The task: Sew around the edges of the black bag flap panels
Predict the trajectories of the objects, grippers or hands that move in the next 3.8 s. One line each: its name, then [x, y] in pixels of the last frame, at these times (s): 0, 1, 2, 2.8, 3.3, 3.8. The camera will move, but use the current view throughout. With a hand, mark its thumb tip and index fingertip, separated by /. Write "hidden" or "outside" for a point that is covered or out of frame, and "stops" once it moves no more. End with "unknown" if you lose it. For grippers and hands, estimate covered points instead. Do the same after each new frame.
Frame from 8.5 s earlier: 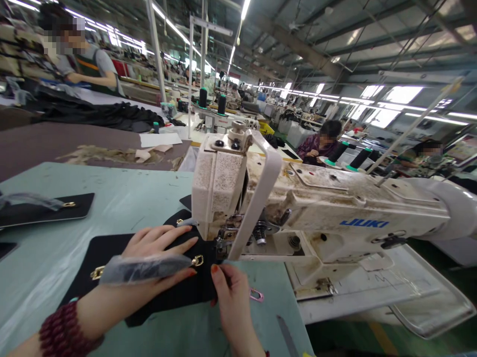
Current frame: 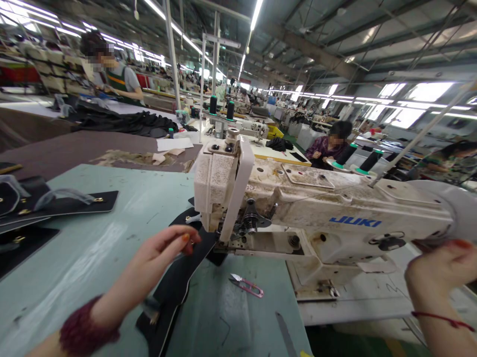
black bag flap panel with wrapped handle: [176, 278] [197, 291] [197, 299] [198, 294] [195, 284] [198, 274]
left hand: [194, 237]/[200, 237] [215, 241]/[217, 240] unknown
right hand: [472, 232]/[449, 233] [213, 264]/[221, 288] [213, 285]/[209, 310] [212, 284]/[217, 312] [214, 279]/[217, 304] [214, 266]/[218, 286]

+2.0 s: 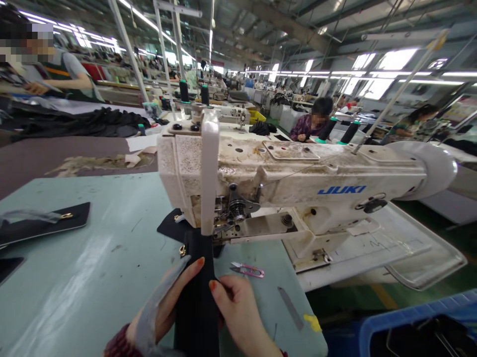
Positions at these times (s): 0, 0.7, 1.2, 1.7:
black bag flap panel with wrapped handle: [196, 297] [196, 292] [191, 283] [192, 273]
right hand: [210, 280]/[211, 303] [209, 279]/[220, 303] [211, 273]/[219, 295] [209, 261]/[218, 279]

